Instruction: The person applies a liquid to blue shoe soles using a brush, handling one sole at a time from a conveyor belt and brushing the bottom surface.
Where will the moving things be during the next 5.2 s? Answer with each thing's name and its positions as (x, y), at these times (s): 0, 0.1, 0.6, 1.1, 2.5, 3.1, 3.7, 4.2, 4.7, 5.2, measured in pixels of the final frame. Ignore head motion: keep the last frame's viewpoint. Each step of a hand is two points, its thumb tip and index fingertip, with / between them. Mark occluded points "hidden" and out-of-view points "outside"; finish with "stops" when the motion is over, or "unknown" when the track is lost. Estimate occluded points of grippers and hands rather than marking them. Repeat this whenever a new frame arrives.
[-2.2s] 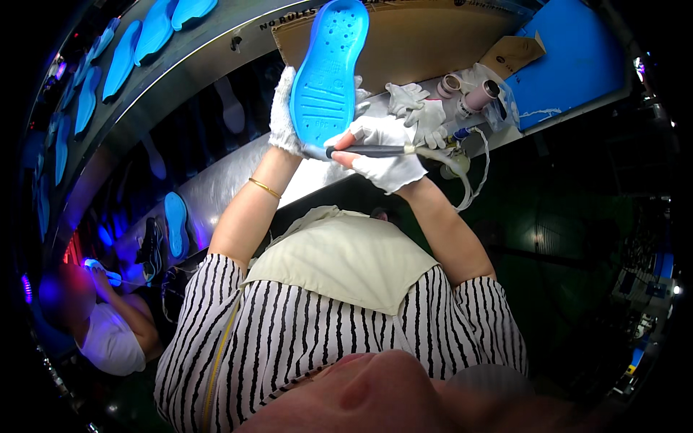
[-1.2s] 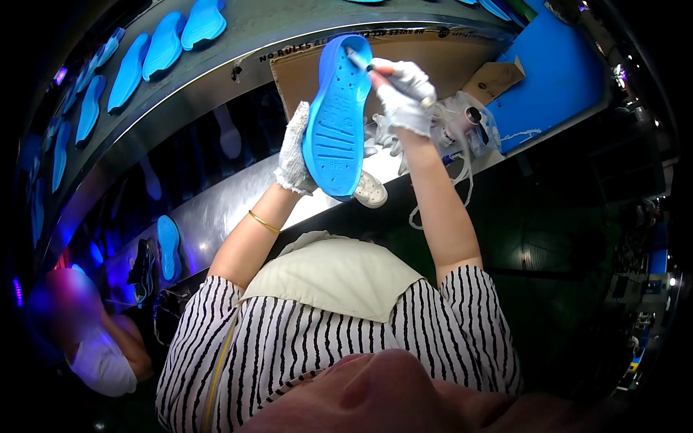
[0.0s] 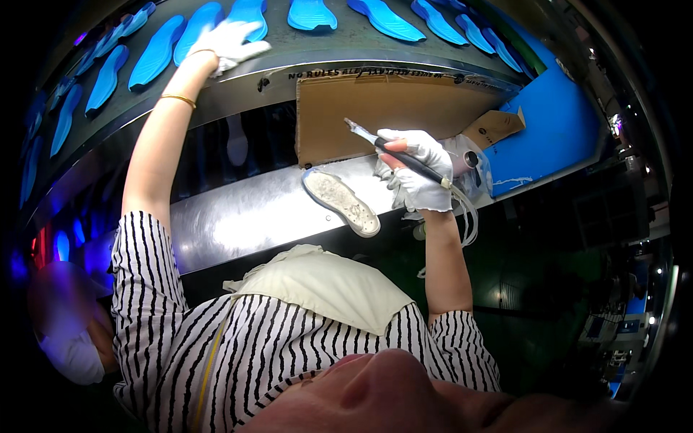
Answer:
black-handled brush with hose: (403, 157) (406, 166) (394, 163) (394, 164) (370, 212) (355, 209) (367, 202) (365, 197) (366, 192) (376, 179)
blue shoe sole: (198, 29) (198, 29) (171, 75) (376, 225) (350, 195) (359, 158) (333, 140) (362, 153) (345, 161) (341, 159)
left hand: (266, 47)/(256, 16) (246, 48)/(232, 24) (220, 63)/(226, 52) (267, 100)/(317, 119) (282, 138)/(335, 151) (259, 141)/(324, 130) (225, 131)/(317, 92) (302, 122)/(358, 109) (358, 116)/(351, 117) (349, 111)/(345, 112)
right hand: (382, 161)/(388, 148) (381, 168)/(387, 153) (373, 167)/(382, 157) (372, 165)/(380, 158) (343, 212)/(351, 204) (336, 212)/(343, 206) (350, 204)/(355, 195) (346, 210)/(348, 200) (350, 209)/(347, 200) (360, 194)/(361, 187)

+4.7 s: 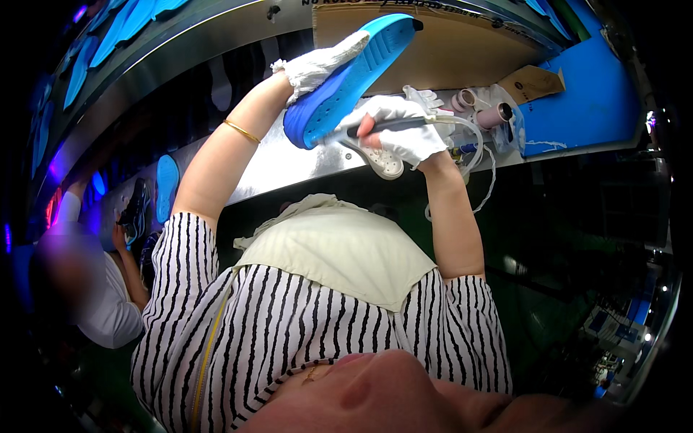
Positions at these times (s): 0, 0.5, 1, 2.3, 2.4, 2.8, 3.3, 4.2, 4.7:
black-handled brush with hose: (384, 126) (397, 113) (405, 109) (407, 109) (388, 120) (367, 149) (385, 133) (394, 120) (397, 118)
blue shoe sole: (349, 82) (341, 81) (311, 104) (350, 71) (349, 66) (329, 47) (333, 52) (365, 97) (369, 72)
left hand: (374, 39)/(370, 46) (363, 34)/(363, 40) (292, 67)/(337, 78) (288, 60)/(360, 57) (290, 56)/(361, 53) (271, 46)/(344, 31) (275, 32)/(352, 30) (360, 55)/(364, 73) (334, 37)/(366, 61)
right hand: (365, 144)/(362, 134) (377, 128)/(379, 120) (391, 104)/(402, 94) (380, 109)/(390, 99) (366, 122)/(378, 112) (347, 145)/(356, 134) (363, 140)/(371, 132) (371, 140)/(369, 130) (376, 129)/(380, 121)

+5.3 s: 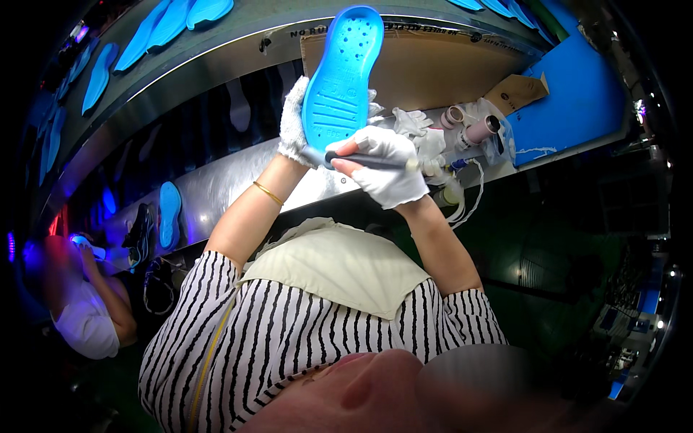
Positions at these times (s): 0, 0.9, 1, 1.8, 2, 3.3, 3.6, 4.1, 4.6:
black-handled brush with hose: (358, 160) (417, 98) (402, 113) (364, 42) (422, 42) (393, 132) (375, 113) (339, 150) (374, 137)
blue shoe sole: (341, 81) (352, 94) (349, 86) outside outside outside stops
blue shoe sole: (209, 11) (209, 11) (209, 11) (209, 11) (209, 11) (313, 164) (330, 155) (318, 151) (322, 153)
left hand: (305, 76)/(360, 78) (314, 74)/(359, 83) (313, 68)/(355, 76) outside outside (255, 96)/(316, 93) (273, 103)/(323, 93) (261, 104)/(321, 94) (269, 108)/(327, 103)
right hand: (343, 156)/(347, 147) (393, 108)/(397, 99) (394, 115)/(394, 109) (388, 49)/(393, 33) (442, 54)/(444, 45) (380, 130)/(393, 118) (350, 109)/(367, 99) (326, 145)/(334, 136) (359, 142)/(363, 132)

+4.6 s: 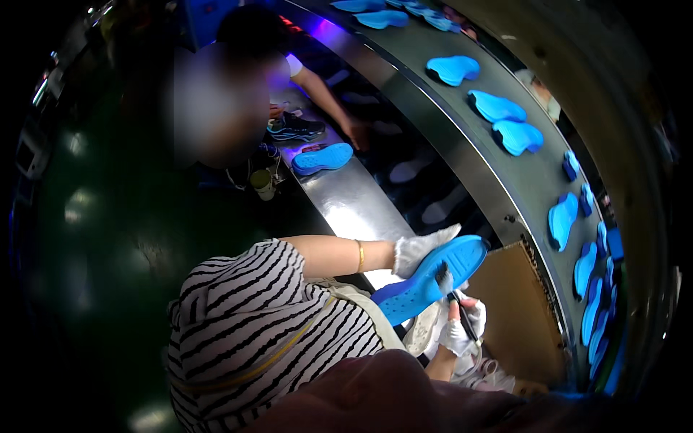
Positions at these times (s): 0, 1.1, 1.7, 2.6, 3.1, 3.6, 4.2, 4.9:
black-handled brush with hose: (460, 312) (466, 284) (456, 300) (477, 303) (484, 315) (478, 318) (448, 314) (463, 316)
blue shoe sole: (429, 280) (452, 198) (489, 245) (470, 262) (447, 248) (445, 291) (458, 265) (487, 255)
left hand: (454, 228)/(469, 268) (416, 167)/(482, 200) (483, 220)/(508, 246) (513, 256)/(503, 253) (473, 209)/(476, 249) (465, 253)/(471, 283) (473, 230)/(484, 262) (482, 222)/(502, 255)
right hand: (451, 303)/(460, 302) (456, 280)/(465, 279) (438, 296)/(447, 290) (463, 301)/(468, 297) (477, 305)/(487, 305) (473, 302)/(488, 302) (441, 300)/(454, 296) (455, 303)/(463, 304)

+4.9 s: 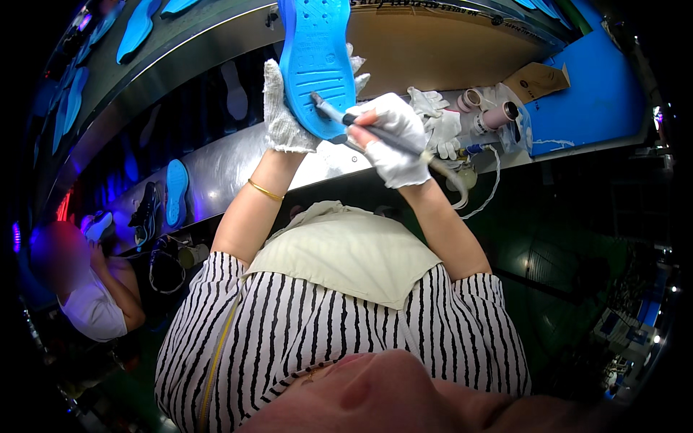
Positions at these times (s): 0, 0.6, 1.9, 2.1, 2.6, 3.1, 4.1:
black-handled brush with hose: (375, 131) (375, 128) (412, 119) (382, 135) (359, 141) (410, 80) (446, 91)
blue shoe sole: (318, 63) (314, 59) (370, 92) (360, 63) (341, 67) (347, 74) outside
left hand: (262, 62)/(330, 42) (260, 45)/(331, 33) (345, 54)/(357, 77) (312, 44)/(369, 56) (304, 61)/(359, 64) (308, 63)/(357, 65) outside
right hand: (353, 134)/(358, 126) (356, 137)/(361, 127) (396, 139)/(394, 127) (360, 145)/(361, 134) (338, 145)/(342, 135) (384, 76)/(387, 67) (426, 91)/(430, 82)

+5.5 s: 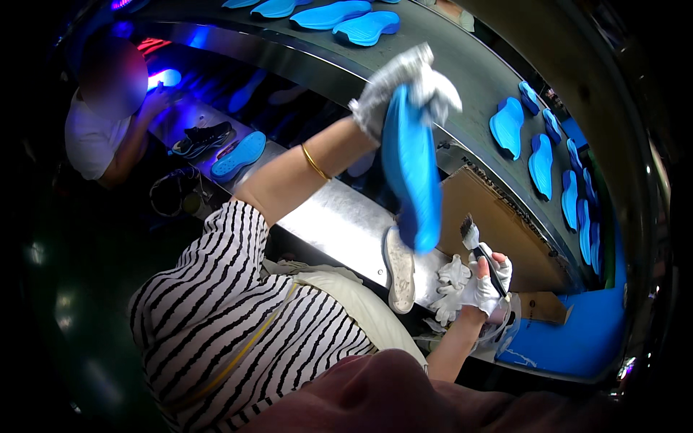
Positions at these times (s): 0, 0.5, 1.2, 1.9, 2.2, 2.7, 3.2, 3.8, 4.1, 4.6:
black-handled brush with hose: (487, 267) (464, 254) (439, 268) (428, 288) (422, 277) (431, 276) (435, 275) (438, 272) (451, 272) (465, 280)
blue shoe sole: (412, 168) (399, 246) (403, 246) (409, 242) (415, 204) (419, 173) (450, 211) (433, 221) (432, 220) (399, 217)
left hand: (415, 61)/(428, 100) (408, 176)/(440, 207) (409, 184)/(438, 210) (407, 206)/(427, 233) (397, 171)/(446, 209) (383, 145)/(460, 173) (445, 191)/(476, 205) (480, 217)/(468, 208) (484, 214)/(472, 211) (426, 173)/(440, 214)
right hand: (482, 265)/(494, 258) (453, 243)/(467, 243) (423, 254)/(438, 251) (416, 281)/(426, 279) (411, 271)/(422, 267) (421, 271)/(430, 266) (415, 275)/(422, 269) (420, 272)/(427, 268) (433, 273)/(439, 269) (457, 270)/(467, 267)

